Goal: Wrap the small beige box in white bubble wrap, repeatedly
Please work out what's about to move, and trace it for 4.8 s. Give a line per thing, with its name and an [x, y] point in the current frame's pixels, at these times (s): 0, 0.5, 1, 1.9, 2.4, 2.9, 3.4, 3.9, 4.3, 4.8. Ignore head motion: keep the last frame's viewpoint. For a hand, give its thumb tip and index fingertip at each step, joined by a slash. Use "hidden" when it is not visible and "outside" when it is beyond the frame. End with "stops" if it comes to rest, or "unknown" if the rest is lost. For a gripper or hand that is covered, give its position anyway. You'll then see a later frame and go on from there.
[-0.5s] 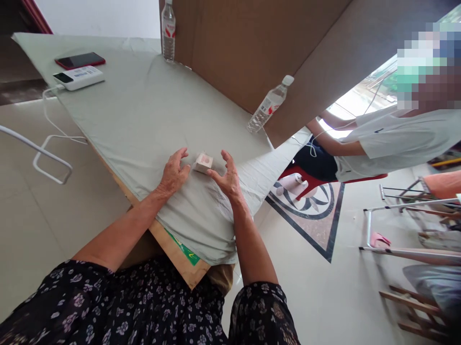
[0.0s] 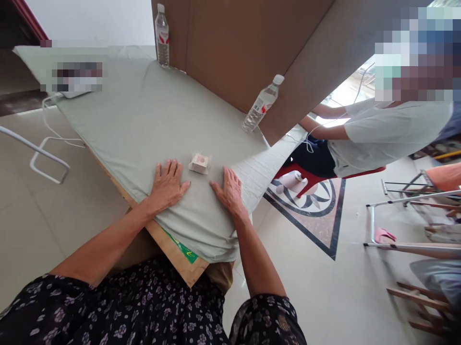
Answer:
small beige box: [200, 164] [200, 164] [201, 162] [200, 168] [197, 166] [199, 172] [198, 165] [197, 170] [205, 171] [254, 173]
white bubble wrap sheet: [200, 163] [200, 163] [201, 161] [200, 167] [198, 166] [201, 164] [205, 156] [201, 155] [205, 156] [207, 151]
left hand: [187, 182]/[182, 165] [186, 171]/[183, 154] [195, 169]/[197, 143] [196, 173]/[200, 158] [197, 173]/[201, 152] [205, 172]/[200, 149] [203, 165]/[202, 148] [193, 151]/[200, 153] [200, 165]/[195, 161] [179, 157]/[178, 148]
right hand: [211, 181]/[221, 167] [233, 181]/[232, 175] [196, 171]/[206, 148] [198, 174]/[201, 162] [204, 168]/[202, 165] [209, 148]/[206, 152] [222, 124]/[221, 130] [201, 163]/[205, 163] [215, 158]/[212, 163] [234, 154]/[236, 151]

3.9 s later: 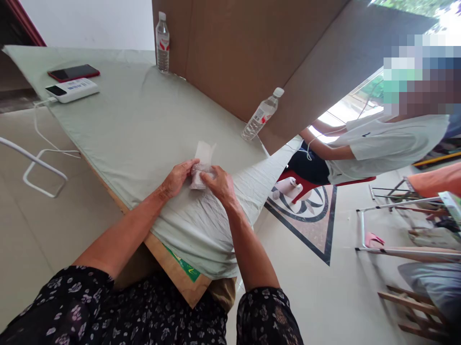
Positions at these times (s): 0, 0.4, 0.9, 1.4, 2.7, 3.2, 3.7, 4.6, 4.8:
small beige box: [197, 179] [205, 180] [255, 183] [255, 183] [255, 183] [255, 183] [255, 183] [208, 178] [203, 180]
white bubble wrap sheet: [202, 165] [206, 166] [208, 161] [207, 173] [205, 173] [203, 176] [206, 178] stops
left hand: [194, 162]/[201, 162] [200, 174]/[195, 170] [178, 166]/[177, 156] [195, 167]/[196, 167] [197, 195]/[198, 167] [204, 183]/[208, 165] [197, 186]/[195, 162] [189, 195]/[193, 168] [189, 196]/[194, 168]
right hand: [202, 172]/[205, 171] [217, 168]/[212, 172] [235, 164]/[237, 160] [206, 207]/[204, 201] [206, 196]/[210, 182] [210, 178]/[208, 165] [222, 198]/[222, 190] [207, 184]/[206, 169] [201, 187]/[200, 171]

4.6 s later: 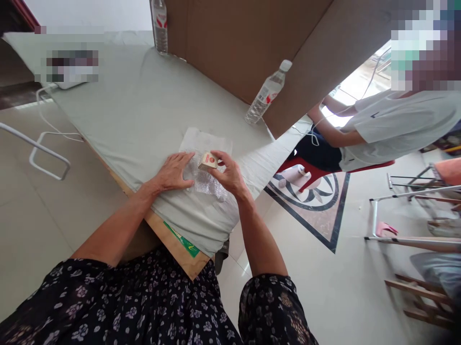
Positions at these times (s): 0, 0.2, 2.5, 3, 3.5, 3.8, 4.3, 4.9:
white bubble wrap sheet: [205, 165] [205, 165] [205, 165] [205, 165] [205, 165] [205, 165] [204, 162] [205, 151]
right hand: [208, 168]/[207, 153] [202, 172]/[202, 156] [98, 237]/[110, 178] [121, 213]/[126, 190] [173, 180]/[155, 170] [205, 190]/[202, 180] [199, 195]/[199, 185] [210, 163]/[209, 167]

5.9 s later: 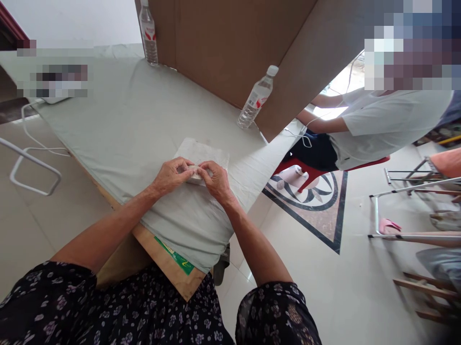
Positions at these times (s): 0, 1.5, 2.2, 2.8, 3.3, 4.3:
small beige box: [196, 173] [191, 180] [189, 179] [188, 180] [192, 180] [200, 179]
left hand: [195, 171]/[186, 174] [180, 166]/[175, 166] [176, 175]/[167, 174] [185, 170]/[177, 170] [189, 167]/[186, 167] [194, 173]/[194, 165]
right hand: [198, 168]/[197, 172] [190, 179]/[189, 173] [190, 177]/[185, 168] [189, 176]/[188, 176] [191, 178]/[190, 170] [212, 174]/[224, 158]

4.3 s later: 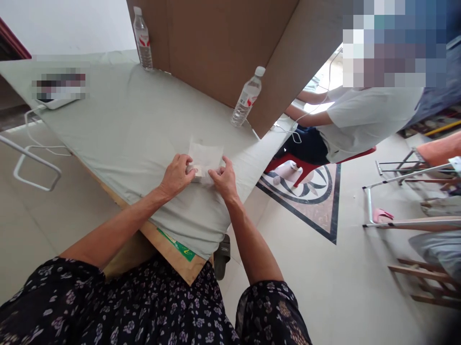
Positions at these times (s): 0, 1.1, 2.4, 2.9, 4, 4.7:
white bubble wrap sheet: [205, 163] [204, 163] [202, 159] [204, 159] [203, 160] [193, 179]
left hand: [192, 170]/[191, 163] [194, 170]/[195, 167] [195, 172]/[196, 160] [196, 174]/[198, 158] [196, 174]/[199, 167] [186, 182]/[196, 168]
right hand: [210, 170]/[220, 155] [207, 169]/[216, 158] [204, 172]/[202, 157] [201, 152]/[204, 154] [198, 148]/[199, 151] [195, 186]/[189, 174]

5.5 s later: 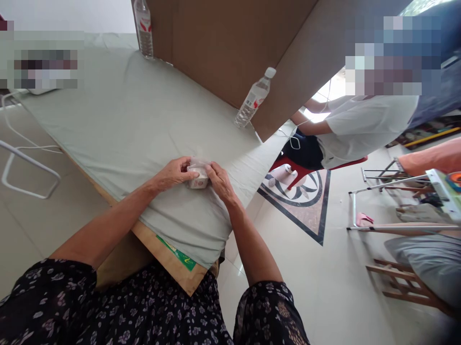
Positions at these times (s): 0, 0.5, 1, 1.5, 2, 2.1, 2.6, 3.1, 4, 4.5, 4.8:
white bubble wrap sheet: [199, 173] [196, 170] [195, 172] [196, 174] [197, 172] [196, 174] [194, 174] [190, 178] [194, 173] stops
left hand: [200, 175]/[201, 164] [198, 174]/[200, 163] [198, 172]/[200, 163] [195, 170]/[195, 159] [195, 172]/[196, 159] [196, 173]/[197, 160] [196, 173]/[201, 162] [197, 167]/[197, 170] [187, 156]/[190, 155] [190, 175]/[193, 154] [188, 172]/[188, 152]
right hand: [204, 164]/[200, 168] [196, 178]/[200, 163] [193, 174]/[197, 172] [195, 174]/[205, 154] [195, 175]/[205, 158] [203, 171]/[208, 157] [197, 154]/[198, 150] [194, 178]/[192, 181] [188, 186]/[199, 152] [188, 182]/[197, 158] [196, 177]/[200, 160]

